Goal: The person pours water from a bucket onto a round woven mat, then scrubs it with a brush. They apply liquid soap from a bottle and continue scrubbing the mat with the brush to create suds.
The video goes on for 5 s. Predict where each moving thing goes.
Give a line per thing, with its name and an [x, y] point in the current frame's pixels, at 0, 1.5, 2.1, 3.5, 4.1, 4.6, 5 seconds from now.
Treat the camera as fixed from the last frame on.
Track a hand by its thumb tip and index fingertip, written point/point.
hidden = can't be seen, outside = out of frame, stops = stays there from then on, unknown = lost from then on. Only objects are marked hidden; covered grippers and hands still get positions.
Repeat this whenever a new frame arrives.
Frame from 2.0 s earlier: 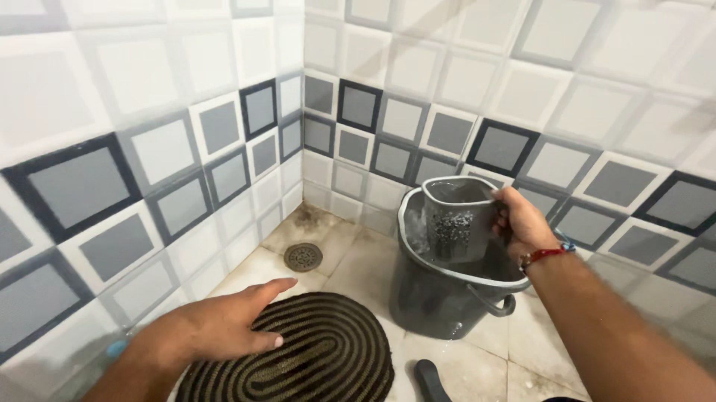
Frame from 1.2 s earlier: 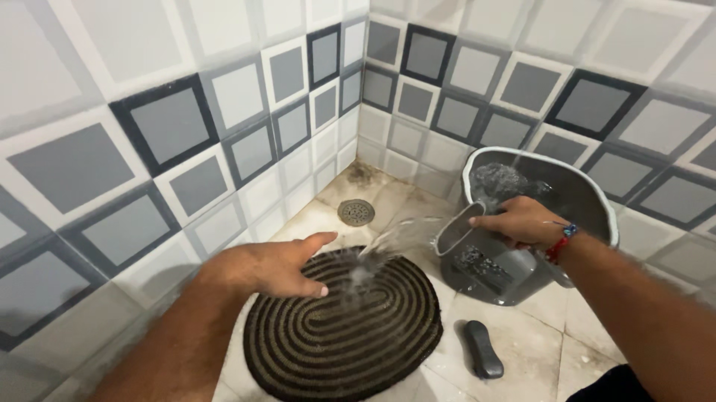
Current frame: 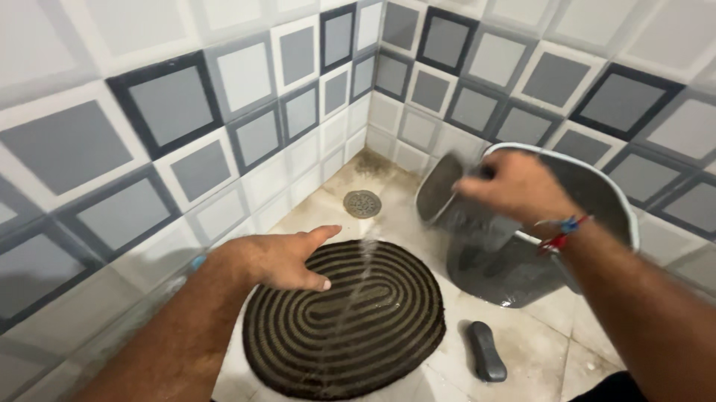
grey plastic mug: [461, 204] [548, 167] [449, 268] [540, 169] [529, 232] [548, 206] [503, 182]
left hand: [327, 287]/[335, 228] [362, 286]/[383, 217] [327, 297]/[335, 229] [351, 280]/[366, 211] [382, 268]/[414, 213] [373, 279]/[397, 220] [358, 283]/[385, 223]
right hand: [458, 185]/[483, 173] [604, 158]/[606, 168] [444, 229]/[459, 242] [554, 155]/[579, 164] [533, 236]/[544, 236] [598, 190]/[598, 202] [547, 151]/[549, 163]

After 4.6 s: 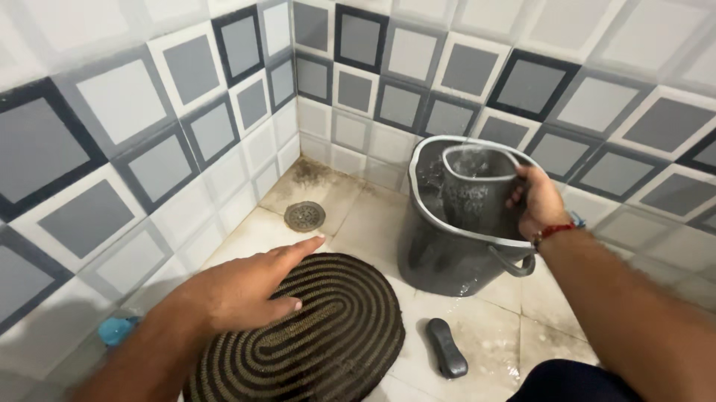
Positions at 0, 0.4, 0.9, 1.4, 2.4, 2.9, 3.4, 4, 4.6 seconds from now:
grey plastic mug: [479, 188] [428, 172] [424, 197] [440, 188] [529, 190] [542, 168] [548, 212] [555, 277] [555, 277]
left hand: [300, 308]/[320, 235] [283, 315]/[306, 241] [268, 327]/[288, 244] [270, 322]/[289, 243] [285, 315]/[305, 239] [275, 326]/[295, 247] [280, 328]/[302, 254] [284, 328]/[303, 260] [273, 341]/[294, 297]
right hand: [520, 166]/[522, 178] [462, 139]/[466, 150] [418, 180]/[448, 164] [433, 182]/[461, 172] [556, 191]/[546, 208] [570, 183]/[555, 197] [604, 215]/[601, 194] [529, 253]/[515, 251] [444, 301]/[438, 296]

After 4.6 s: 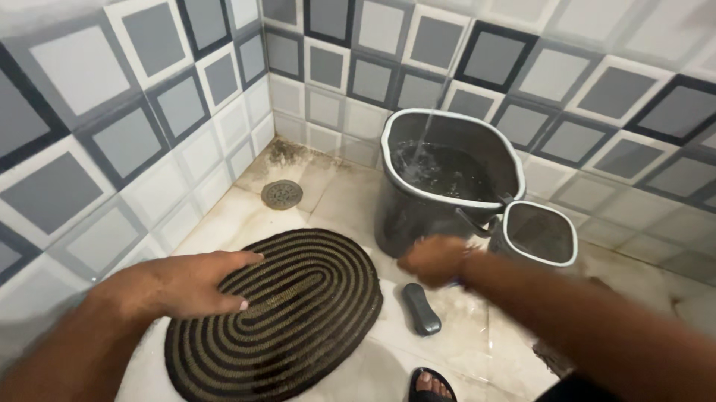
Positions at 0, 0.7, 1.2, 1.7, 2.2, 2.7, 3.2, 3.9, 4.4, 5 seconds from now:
dark grey scrub brush: [421, 308] [391, 292] [335, 267] [345, 239] [306, 246] [288, 235] [345, 295] [275, 293] [240, 278] [336, 251]
left hand: [249, 308]/[271, 268] [246, 338]/[236, 319] [241, 343]/[219, 325] [243, 344]/[224, 323] [244, 342]/[226, 321] [249, 333]/[230, 310] [238, 301]/[242, 279] [240, 305]/[216, 293] [239, 306]/[213, 295] [245, 303]/[222, 291]
right hand: [420, 270]/[414, 266] [380, 288]/[393, 275] [326, 278]/[324, 262] [330, 239]/[334, 226] [289, 256]/[287, 239] [285, 239]/[286, 224] [337, 298]/[351, 274] [269, 298]/[255, 281] [251, 284]/[228, 273] [327, 252]/[340, 238]

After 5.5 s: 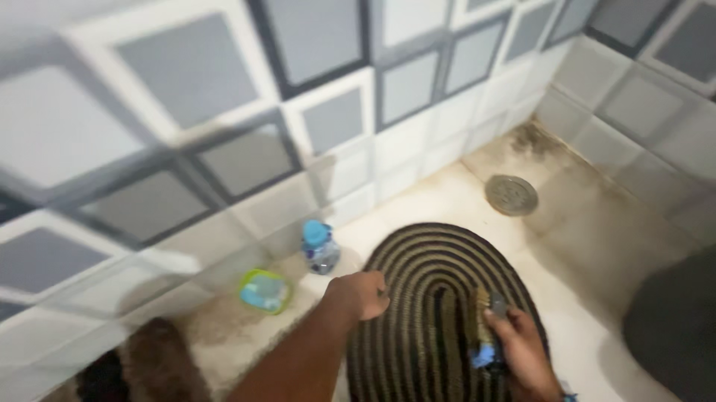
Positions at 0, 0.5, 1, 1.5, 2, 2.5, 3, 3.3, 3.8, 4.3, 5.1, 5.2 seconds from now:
dark grey scrub brush: [489, 325] [388, 325] [401, 333] [508, 280] outside outside outside outside outside outside outside outside
lime green soap dish: [264, 290] [264, 290] [187, 317] [324, 289] [536, 183] [559, 203] outside outside [606, 224] [667, 237] [613, 228] [605, 235]
left hand: [381, 301]/[376, 288] [222, 296]/[203, 313] [231, 306]/[227, 316] [331, 240]/[336, 226] [472, 147]/[450, 112] [495, 172]/[476, 124] [583, 209]/[672, 128] [577, 206]/[634, 139] [588, 146]/[580, 157] [617, 36]/[596, 87] [523, 84]/[663, 133] [531, 95]/[663, 133]
right hand: [490, 310]/[490, 304] [378, 312]/[400, 297] [394, 323]/[415, 306] [497, 279]/[514, 233] outside outside outside outside outside outside outside outside

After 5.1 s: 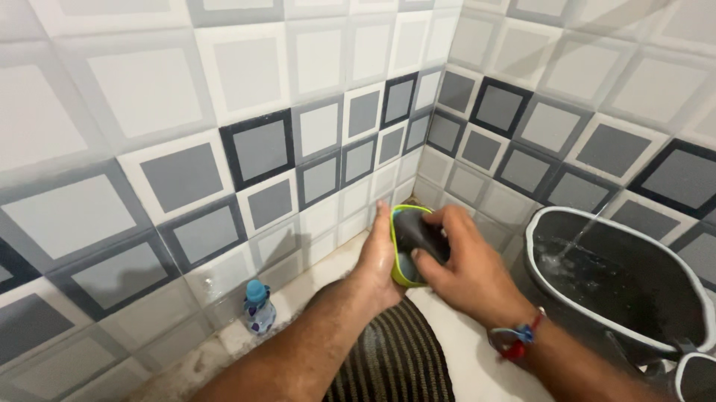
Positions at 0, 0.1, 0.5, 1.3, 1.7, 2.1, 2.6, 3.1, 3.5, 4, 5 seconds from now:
dark grey scrub brush: [422, 242] [424, 238] [428, 236] [435, 244] [429, 250] [438, 262] [448, 260] [444, 256] [432, 280] [388, 338] [406, 326]
lime green soap dish: [411, 246] [410, 249] [408, 245] [412, 233] [411, 240] [395, 232] [394, 240] [374, 220] [349, 291] [282, 379] [250, 372]
left hand: [377, 205]/[426, 218] [381, 209]/[426, 218] [376, 206]/[415, 216] [380, 192]/[419, 209] [387, 190]/[415, 202] [363, 192]/[395, 201] [392, 204]/[391, 208] [363, 185]/[359, 204] [340, 262]/[348, 277] [264, 373]/[265, 380] [329, 368]/[321, 342]
right hand: [417, 256]/[428, 219] [419, 251]/[431, 217] [420, 248]/[435, 221] [431, 262]/[439, 225] [427, 269]/[431, 233] [435, 271]/[437, 237] [440, 270]/[438, 236] [448, 242]/[437, 228] [440, 260]/[422, 256] [390, 317]/[385, 318] [394, 344]/[392, 328]

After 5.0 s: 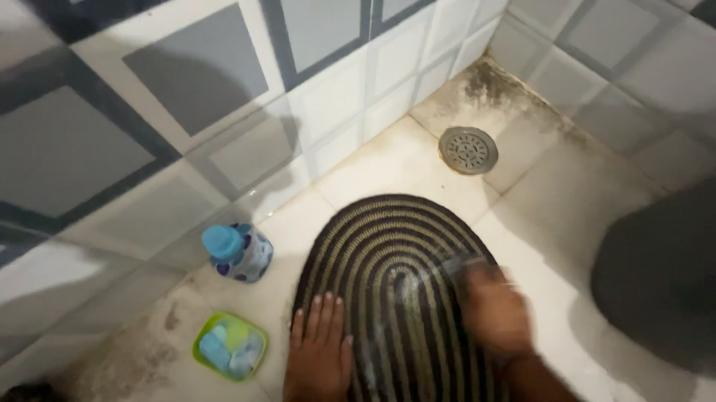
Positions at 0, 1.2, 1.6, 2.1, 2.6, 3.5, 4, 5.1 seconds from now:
dark grey scrub brush: [472, 285] [377, 284] [434, 232] [453, 328] [502, 264] [515, 344] [538, 315] [503, 343]
left hand: [350, 339]/[338, 301] [347, 346]/[336, 307] [367, 345]/[347, 297] [379, 309]/[364, 280] [371, 320]/[359, 289] [371, 322]/[357, 295] [378, 324]/[358, 294] [413, 363]/[366, 286]
right hand: [450, 310]/[449, 283] [387, 298]/[355, 278] [434, 241]/[441, 201] [453, 340]/[466, 321] [496, 271]/[498, 246] [500, 355]/[501, 332] [527, 327]/[531, 296] [510, 358]/[501, 317]

